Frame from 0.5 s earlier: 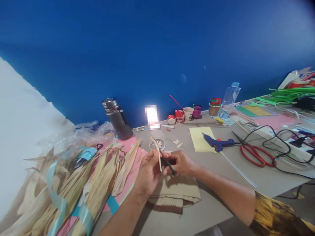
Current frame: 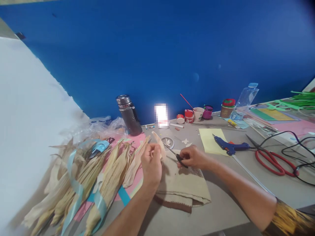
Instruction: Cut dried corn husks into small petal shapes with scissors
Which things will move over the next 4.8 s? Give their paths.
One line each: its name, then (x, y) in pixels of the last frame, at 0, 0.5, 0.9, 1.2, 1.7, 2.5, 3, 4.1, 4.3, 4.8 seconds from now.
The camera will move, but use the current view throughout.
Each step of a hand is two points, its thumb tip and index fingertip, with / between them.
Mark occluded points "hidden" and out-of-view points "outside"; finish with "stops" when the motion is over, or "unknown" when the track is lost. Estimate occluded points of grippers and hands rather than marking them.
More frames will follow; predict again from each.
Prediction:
small black-handled scissors: (178, 157) (177, 166) stops
pale corn husk strip: (160, 146) (168, 148) (177, 159) (176, 166) (177, 166) (177, 165) (179, 156) stops
left hand: (160, 146)/(161, 152) (167, 148)/(167, 156) (176, 151)/(176, 162) (176, 151)/(174, 162) (174, 151)/(173, 164) (176, 151)/(177, 165) (175, 150)/(175, 160) (178, 154)/(181, 169) (178, 152)/(179, 166) (177, 155)/(172, 165)
right hand: (179, 166)/(184, 165) (180, 163)/(179, 160) (178, 152)/(180, 159) (175, 160)/(182, 168) (174, 161)/(182, 170) (182, 165)/(182, 169) (180, 153)/(185, 160) (180, 164)/(179, 167) (180, 161)/(179, 167) (180, 162)/(178, 164)

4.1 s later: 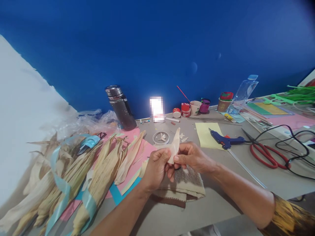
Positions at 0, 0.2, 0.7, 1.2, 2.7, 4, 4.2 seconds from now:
pale corn husk strip: (174, 147) (175, 148) (174, 150) (173, 172) (163, 150) (166, 147) (167, 144)
left hand: (172, 149)/(174, 165) (172, 148)/(173, 162) (171, 150)/(165, 161) (179, 167)/(171, 173) (168, 148)/(163, 151) (168, 147)/(166, 153) (168, 146)/(167, 153)
right hand: (174, 160)/(173, 163) (174, 156)/(173, 163) (174, 158)/(172, 159) (176, 176)/(176, 169) (181, 138)/(182, 136) (174, 136)/(173, 136) (171, 143)/(169, 143)

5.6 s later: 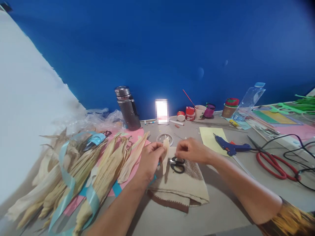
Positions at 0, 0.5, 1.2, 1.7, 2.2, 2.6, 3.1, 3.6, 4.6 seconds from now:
small black-handled scissors: (175, 164) (176, 157) (177, 137) (176, 142) (173, 143) (161, 158) (163, 157) (164, 157) (180, 139)
pale corn husk strip: (165, 153) (152, 145) (167, 149) (174, 160) (151, 132) (149, 132) (157, 138) (158, 138) (161, 151)
left hand: (168, 149)/(164, 154) (153, 139)/(149, 144) (168, 145)/(163, 151) (169, 156)/(169, 158) (146, 136)/(143, 141) (146, 137)/(143, 138) (154, 140)/(151, 142) (156, 141)/(152, 142) (166, 154)/(165, 156)
right hand: (177, 157)/(180, 159) (182, 161)/(181, 160) (168, 148)/(171, 143) (172, 157)/(175, 151) (170, 152)/(169, 152) (159, 168)/(164, 170) (158, 166)/(167, 168) (158, 165)/(165, 170) (171, 151)/(172, 146)

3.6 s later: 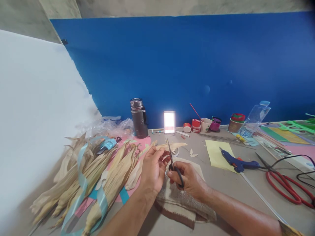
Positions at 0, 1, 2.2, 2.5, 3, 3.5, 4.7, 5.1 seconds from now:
small black-handled scissors: (173, 165) (188, 149) (189, 151) (189, 152) (187, 152) (177, 167) stops
pale corn husk strip: (168, 147) (169, 159) (178, 159) (178, 159) (176, 158) (162, 148) (161, 150) (162, 151)
left hand: (166, 149)/(162, 151) (174, 163)/(173, 165) (182, 159)/(176, 165) (182, 159)/(175, 165) (179, 161)/(175, 165) (163, 151)/(162, 154) (164, 152)/(161, 157) (165, 154)/(164, 157)
right hand: (167, 173)/(173, 180) (179, 160)/(180, 155) (181, 161)/(182, 157) (181, 162)/(182, 158) (180, 161)/(181, 157) (175, 177)/(178, 177) (172, 180)/(181, 181) (172, 180)/(181, 181)

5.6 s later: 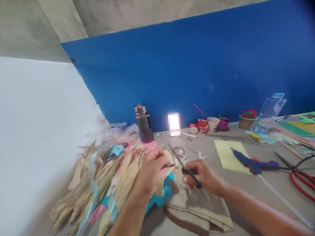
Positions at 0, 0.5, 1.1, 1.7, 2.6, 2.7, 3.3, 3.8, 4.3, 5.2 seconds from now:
small black-handled scissors: (184, 168) (191, 160) (205, 150) (199, 153) (187, 170) (187, 170) (187, 171) (187, 173) (188, 175) (193, 159)
pale corn husk strip: (168, 157) (186, 174) (188, 159) (187, 162) (168, 152) (168, 152) (167, 152) (167, 154) (167, 159) (182, 167)
left hand: (170, 160)/(169, 163) (187, 181)/(184, 184) (191, 161)/(190, 164) (192, 167)/(188, 172) (172, 154)/(172, 156) (172, 154)/(172, 156) (171, 155)/(171, 157) (172, 157)/(170, 162) (172, 163)/(172, 165) (186, 166)/(182, 170)
right hand: (180, 183)/(189, 181) (188, 178)/(186, 170) (192, 159)/(193, 155) (190, 165)/(190, 160) (190, 182)/(192, 184) (189, 182)/(193, 183) (186, 185)/(194, 185) (185, 187)/(194, 186) (187, 191)/(195, 188) (186, 173)/(188, 168)

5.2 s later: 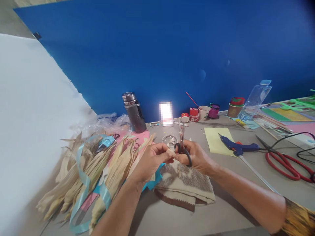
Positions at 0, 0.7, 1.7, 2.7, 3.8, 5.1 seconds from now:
small black-handled scissors: (182, 146) (182, 143) (189, 135) (177, 144) (173, 155) (175, 155)
pale corn husk strip: (171, 153) (174, 157) (176, 147) (171, 147) (161, 140) (163, 143)
left hand: (174, 153)/(171, 157) (176, 157)/(174, 160) (174, 148)/(170, 150) (171, 145)/(167, 151) (164, 142)/(161, 148) (164, 142)/(160, 147)
right hand: (175, 159)/(177, 154) (181, 158)/(180, 153) (180, 147)/(182, 143) (175, 151)/(177, 153) (168, 164)/(179, 168) (170, 165)/(183, 169)

